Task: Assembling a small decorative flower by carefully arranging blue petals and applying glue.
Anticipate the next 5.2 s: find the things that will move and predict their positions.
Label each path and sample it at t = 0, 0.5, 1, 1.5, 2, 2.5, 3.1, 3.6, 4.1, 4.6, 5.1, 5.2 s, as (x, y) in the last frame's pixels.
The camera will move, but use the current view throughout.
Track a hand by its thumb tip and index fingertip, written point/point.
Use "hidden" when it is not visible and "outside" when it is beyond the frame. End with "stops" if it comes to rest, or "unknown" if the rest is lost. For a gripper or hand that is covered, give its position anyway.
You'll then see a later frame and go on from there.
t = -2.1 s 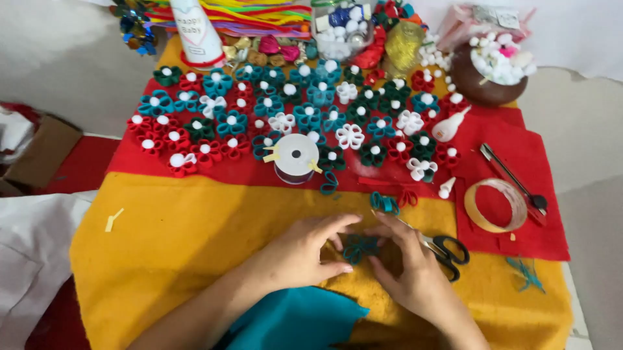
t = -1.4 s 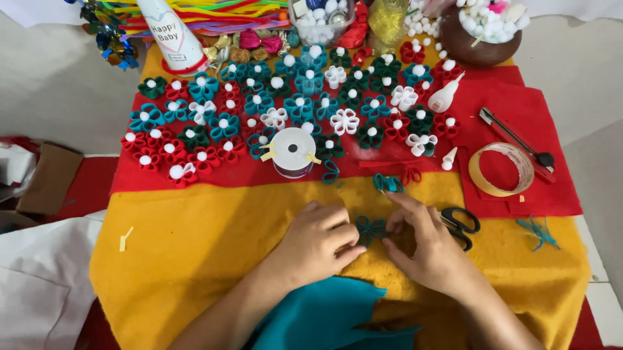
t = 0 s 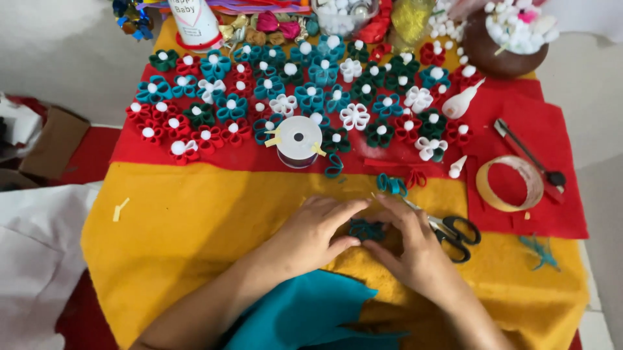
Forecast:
left hand: (357, 243)/(367, 205) (352, 242)/(364, 197) (369, 243)/(363, 235) (361, 239)/(358, 236) (357, 237)/(354, 233) (356, 234)/(356, 228) (364, 233)/(355, 230) (361, 230)/(363, 211) (361, 226)/(363, 214) (362, 226)/(362, 215) (364, 225)/(358, 223) (365, 223)/(358, 224)
right hand: (367, 244)/(378, 197) (385, 245)/(402, 198) (392, 233)/(391, 217) (384, 255)/(382, 255) (381, 240)/(377, 237) (371, 235)/(371, 234) (370, 235)/(370, 230) (370, 237)/(367, 229) (372, 245)/(367, 229) (372, 255)/(367, 231) (375, 249)/(372, 229) (374, 249)/(371, 228)

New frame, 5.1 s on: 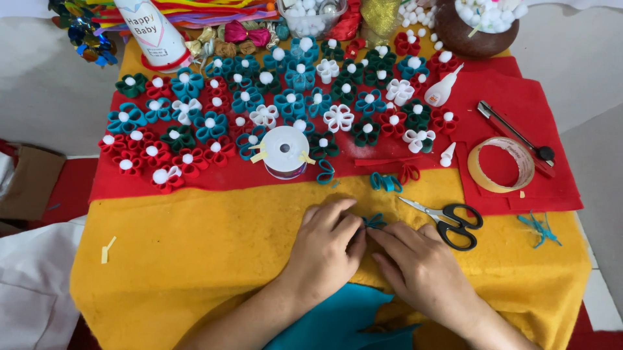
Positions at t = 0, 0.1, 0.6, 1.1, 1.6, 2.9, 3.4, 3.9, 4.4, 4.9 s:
left hand: (363, 229)/(358, 228) (364, 227)/(357, 229) (364, 228)/(356, 231) (359, 233)/(357, 228) (358, 231)/(356, 231) (354, 237)/(355, 229) (348, 243)/(359, 237) (349, 242)/(360, 225) (357, 235)/(363, 221) (364, 227)/(368, 219)
right hand: (378, 251)/(372, 231) (378, 252)/(371, 230) (379, 267)/(371, 233) (379, 254)/(373, 235) (375, 263)/(367, 234) (371, 252)/(364, 233) (372, 257)/(363, 230) (373, 254)/(368, 234) (377, 245)/(376, 238) (373, 251)/(370, 238)

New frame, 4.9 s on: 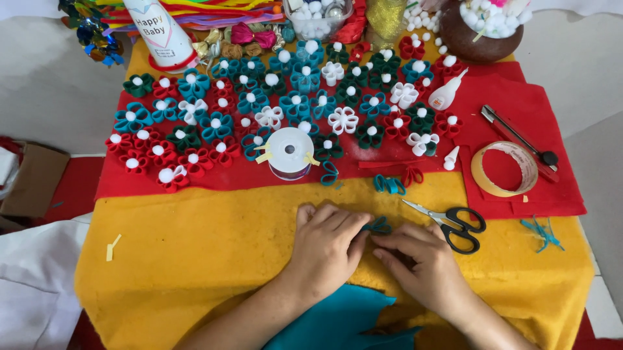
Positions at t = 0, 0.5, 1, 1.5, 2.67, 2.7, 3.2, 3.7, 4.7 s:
left hand: (367, 228)/(370, 221) (364, 236)/(367, 217) (368, 240)/(368, 212) (358, 242)/(367, 211) (355, 239)/(369, 209) (354, 239)/(369, 209) (367, 244)/(366, 230) (354, 240)/(357, 236) (365, 228)/(363, 234)
right hand: (375, 253)/(373, 240) (377, 254)/(380, 240) (385, 236)/(391, 221) (374, 232)/(380, 201) (367, 228)/(370, 189) (368, 228)/(370, 189) (397, 242)/(394, 236) (380, 246)/(378, 240) (380, 241)/(373, 234)

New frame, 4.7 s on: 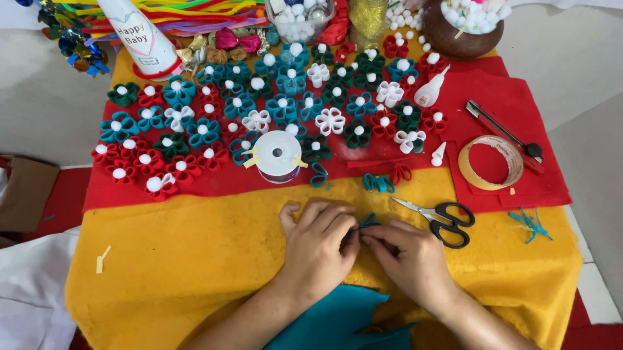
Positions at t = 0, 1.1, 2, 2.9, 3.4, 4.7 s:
teal felt looped flower: (366, 223) (366, 223) (361, 229) (359, 232) (359, 230) (367, 238)
left hand: (354, 227)/(352, 233) (351, 227)/(363, 218) (357, 230)/(362, 218) (350, 241)/(356, 211) (358, 236)/(356, 215) (361, 235)/(361, 224)
right hand: (371, 239)/(364, 233) (370, 258)/(361, 231) (369, 230)/(365, 221) (366, 238)/(369, 227) (364, 236)/(367, 224) (380, 236)/(378, 222)

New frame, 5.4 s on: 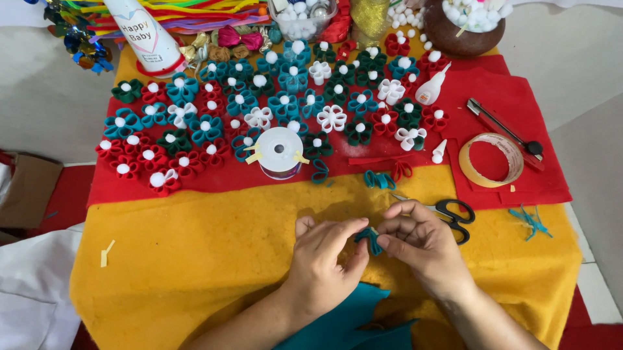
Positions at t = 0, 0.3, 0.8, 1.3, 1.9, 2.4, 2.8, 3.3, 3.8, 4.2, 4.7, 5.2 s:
teal felt looped flower: (369, 239) (370, 236) (370, 239) (367, 239) (351, 231) (357, 225) (360, 231) (359, 235) stops
left hand: (366, 239)/(367, 225) (367, 241)/(366, 223) (368, 250)/(364, 215) (366, 246)/(353, 200) (346, 252)/(329, 237) (344, 238)/(344, 222) (349, 244)/(340, 242) (358, 268)/(368, 217) (355, 257)/(347, 228) (345, 253)/(344, 236) (348, 251)/(345, 233) (348, 251)/(348, 227)
right hand: (381, 242)/(387, 217) (381, 238)/(390, 215) (378, 244)/(371, 227) (372, 241)/(369, 234) (395, 219)/(376, 210) (379, 235)/(370, 212) (371, 242)/(376, 234) (373, 253)/(373, 225) (369, 250)/(375, 235) (365, 247)/(364, 226) (361, 246)/(367, 229) (353, 245)/(362, 226)

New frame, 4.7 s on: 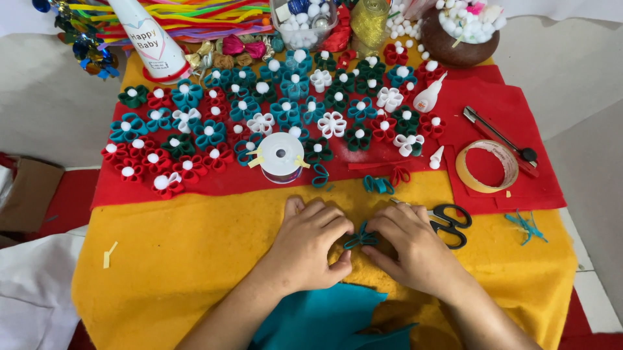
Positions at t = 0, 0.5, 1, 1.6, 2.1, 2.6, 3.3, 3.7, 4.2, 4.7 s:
teal felt looped flower: (360, 238) (359, 239) (359, 239) (359, 228) stops
left hand: (349, 253)/(347, 235) (350, 253)/(350, 229) (351, 253)/(349, 233) (348, 246)/(351, 226) (342, 241)/(350, 226) (341, 240)/(343, 239) (348, 249)/(343, 235) (351, 247)/(347, 212) (351, 247)/(347, 216) (352, 246)/(347, 208)
right hand: (362, 248)/(368, 232) (354, 247)/(363, 229) (354, 247)/(363, 230) (368, 248)/(370, 228) (367, 238)/(367, 230) (368, 240)/(368, 236) (373, 242)/(378, 232) (370, 241)/(361, 211) (371, 244)/(366, 215) (360, 249)/(349, 205)

